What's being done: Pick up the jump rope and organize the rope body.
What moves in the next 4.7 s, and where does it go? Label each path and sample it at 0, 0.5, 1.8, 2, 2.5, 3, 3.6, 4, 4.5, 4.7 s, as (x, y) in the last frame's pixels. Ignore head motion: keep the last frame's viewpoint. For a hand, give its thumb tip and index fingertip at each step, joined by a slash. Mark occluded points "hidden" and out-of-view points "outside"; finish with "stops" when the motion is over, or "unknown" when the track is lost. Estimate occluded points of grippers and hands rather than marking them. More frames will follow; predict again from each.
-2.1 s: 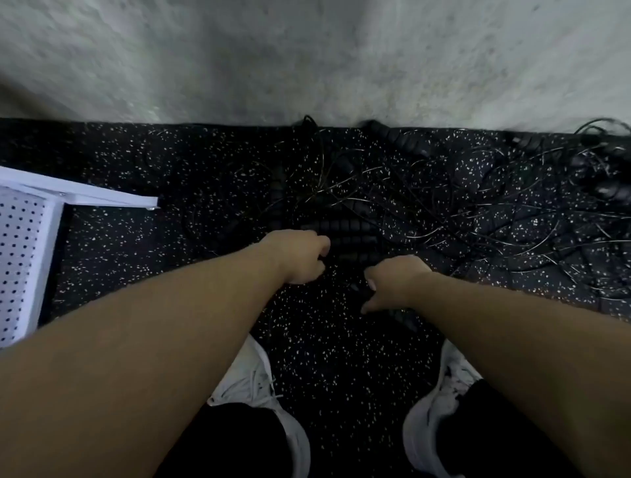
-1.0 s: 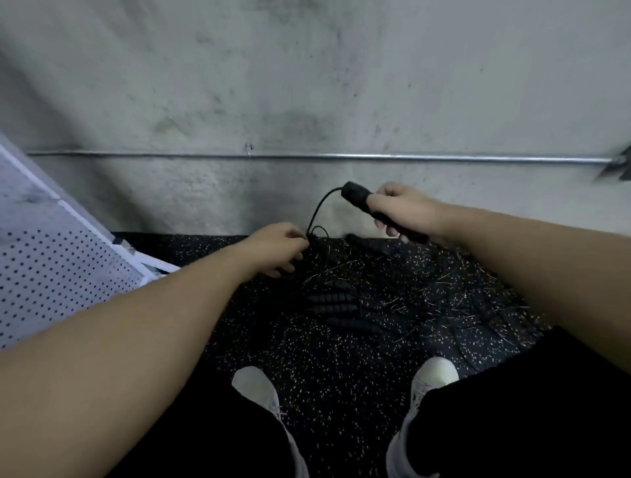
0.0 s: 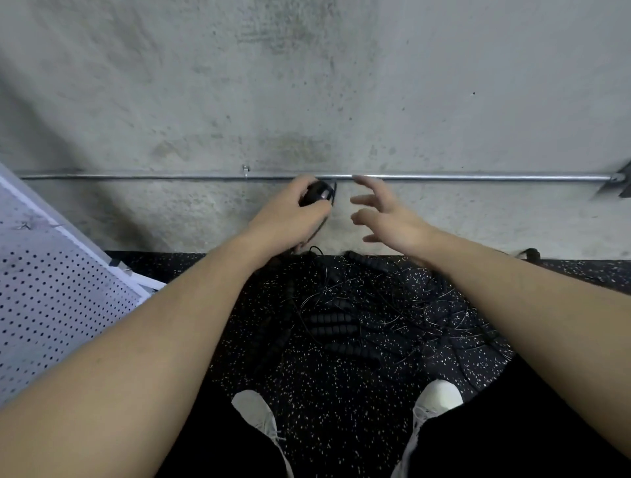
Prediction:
black jump rope with foam handles: (315, 195) (288, 187) (357, 208) (275, 245) (314, 224) (339, 190) (356, 223) (372, 196) (371, 226) (424, 236)
left hand: (325, 202)/(332, 190) (307, 188)/(294, 185) (362, 211)/(340, 237) (310, 169)/(304, 203) (347, 229)/(336, 215) (339, 187)/(335, 219) (393, 225)/(384, 221) (378, 190)/(366, 219) (396, 230)/(384, 227) (450, 236)/(439, 253)
right hand: (351, 214)/(349, 177) (347, 217)/(351, 247) (372, 199)/(383, 252) (387, 215)/(389, 274) (377, 200)/(412, 207) (388, 193)/(382, 243) (385, 198)/(411, 217) (423, 203)/(421, 256) (441, 218)/(481, 229) (439, 205)/(466, 235)

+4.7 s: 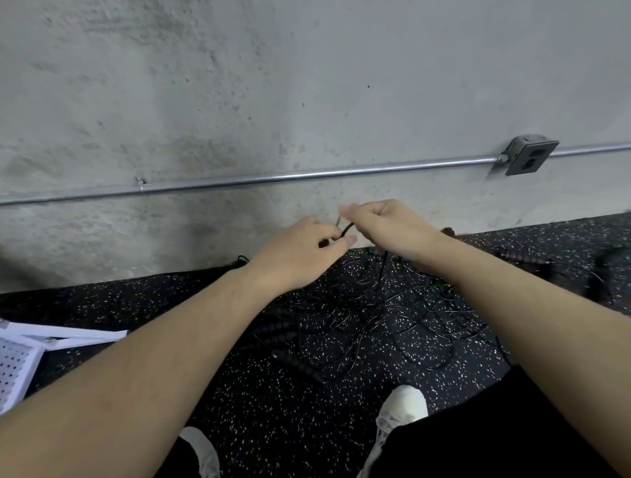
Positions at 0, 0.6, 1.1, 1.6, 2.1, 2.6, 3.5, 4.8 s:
black jump rope with foam handles: (329, 240) (314, 188) (327, 235) (331, 189) (310, 224) (371, 205) (385, 245) (351, 197)
left hand: (353, 237)/(346, 256) (313, 185)/(315, 212) (364, 235)/(357, 233) (332, 186)/(336, 207) (335, 221)/(336, 219) (369, 204)/(359, 232) (417, 241)/(407, 259) (354, 195)/(332, 220)
right hand: (339, 207)/(367, 235) (380, 200)/(378, 259) (365, 214)/(396, 223) (384, 227)/(376, 279) (390, 218)/(423, 225) (407, 200)/(397, 252) (395, 220)/(402, 251) (419, 229)/(420, 262)

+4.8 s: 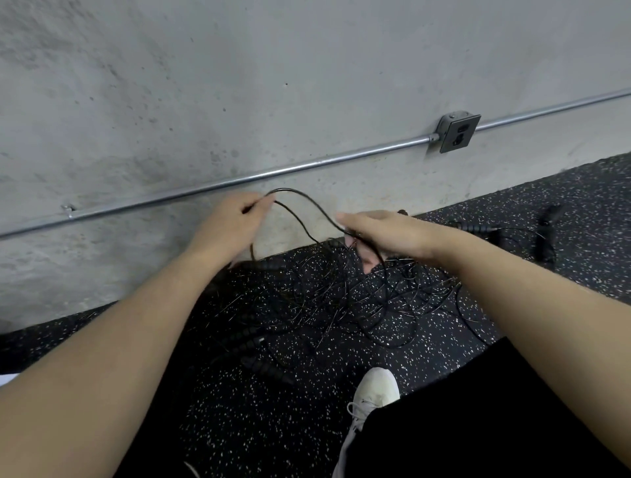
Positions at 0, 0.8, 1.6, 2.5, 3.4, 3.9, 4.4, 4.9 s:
black jump rope with foam handles: (271, 195) (325, 247) (276, 235) (228, 292) (320, 247) (380, 226) (298, 255) (393, 236)
left hand: (274, 194)/(261, 221) (348, 245)/(337, 260) (302, 235)/(295, 239) (270, 225)/(270, 246) (351, 173)/(354, 191) (405, 232)/(399, 233) (339, 189)/(336, 210) (411, 241)/(402, 238)
right hand: (338, 218)/(348, 248) (339, 232)/(352, 251) (347, 215)/(370, 225) (365, 208)/(381, 238) (423, 205)/(406, 256) (395, 199)/(420, 227) (418, 229)/(415, 258) (408, 223)/(415, 245)

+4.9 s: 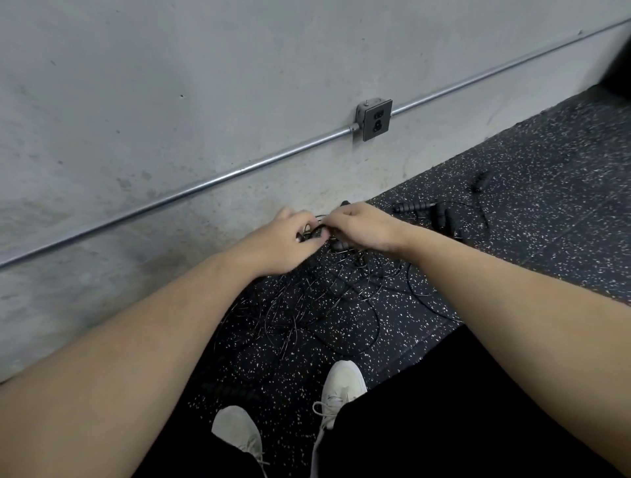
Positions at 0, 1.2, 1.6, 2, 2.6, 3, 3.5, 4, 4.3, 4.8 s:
black jump rope with foam handles: (310, 234) (293, 310) (318, 314) (329, 279) (302, 297) (298, 291) (288, 275) (291, 270) (224, 265) (133, 288)
left hand: (326, 235)/(321, 234) (352, 262)/(360, 260) (375, 243)/(371, 253) (356, 210)/(362, 224) (339, 247)/(348, 236) (335, 232)/(338, 249) (317, 194)/(315, 204) (321, 217)/(314, 227) (254, 200)/(247, 213) (114, 235)/(92, 187)
right hand: (322, 218)/(331, 238) (355, 201)/(346, 205) (367, 193)/(364, 190) (366, 228)/(352, 213) (348, 188)/(360, 204) (355, 191)/(340, 212) (318, 207)/(311, 227) (327, 152)/(309, 156) (241, 171)/(237, 208) (97, 241)/(97, 256)

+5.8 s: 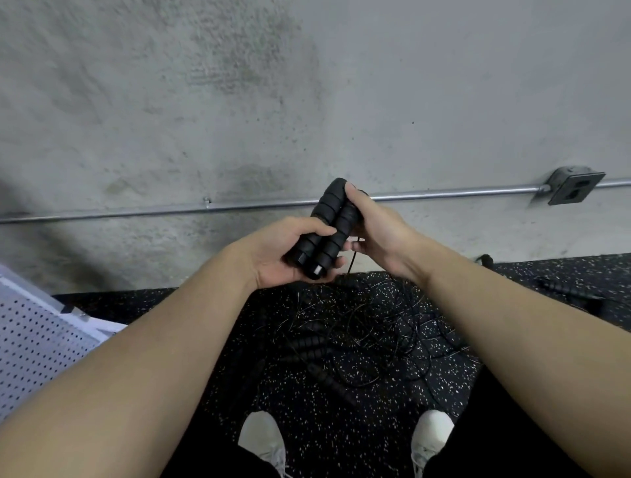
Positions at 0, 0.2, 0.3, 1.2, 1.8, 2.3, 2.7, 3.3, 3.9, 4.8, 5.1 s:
black jump rope with foam handles: (326, 227) (323, 222) (321, 227) (328, 220) (309, 168) (320, 164) (331, 167) (374, 225) (375, 271) (348, 183) (354, 182)
left hand: (336, 235)/(349, 235) (328, 240)/(335, 233) (323, 250)/(329, 238) (322, 237)/(329, 219) (337, 172)/(323, 180) (338, 179)/(345, 196) (341, 180)/(353, 188) (368, 261)/(378, 266) (355, 295)/(351, 262) (351, 226)/(338, 189) (363, 225)/(359, 203)
right hand: (346, 185)/(332, 208) (372, 184)/(372, 219) (381, 178)/(387, 195) (389, 190)/(383, 224) (339, 206)/(343, 229) (340, 217)/(344, 239) (370, 226)/(383, 248) (381, 253)/(405, 256) (368, 240)/(370, 239) (348, 200)/(359, 212) (344, 207)/(377, 230)

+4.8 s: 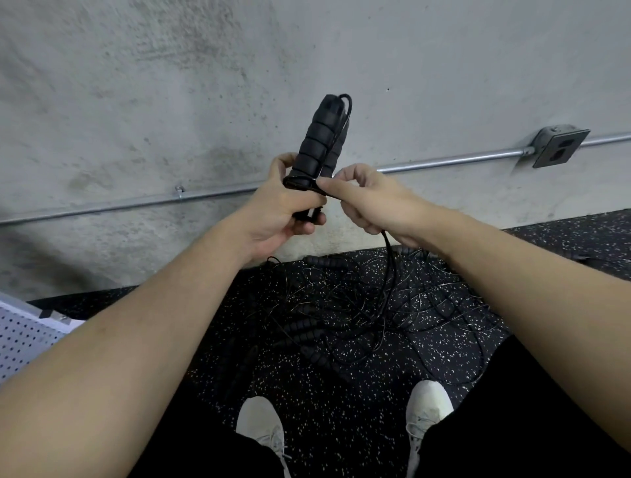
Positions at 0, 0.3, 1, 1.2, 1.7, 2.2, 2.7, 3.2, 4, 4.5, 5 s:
black jump rope with foam handles: (317, 158) (320, 156) (294, 144) (289, 123) (348, 221) (354, 263) (331, 243) (326, 199) (335, 158) (329, 164) (335, 168)
left hand: (324, 205)/(308, 166) (332, 202)/(331, 179) (278, 148)/(293, 164) (268, 135)/(295, 150) (330, 206)/(331, 220) (352, 246)/(338, 214) (334, 229)/(328, 232) (329, 210)/(338, 202) (332, 188)/(336, 163) (317, 161)/(335, 182) (312, 167)/(343, 193)
right hand: (317, 177)/(331, 188) (312, 184)/(348, 206) (329, 172)/(327, 203) (323, 197)/(320, 223) (364, 226)/(365, 231) (336, 217)/(351, 218) (339, 195)/(345, 225) (330, 199)/(336, 217) (331, 175)/(362, 193) (343, 183)/(342, 215) (351, 212)/(365, 231)

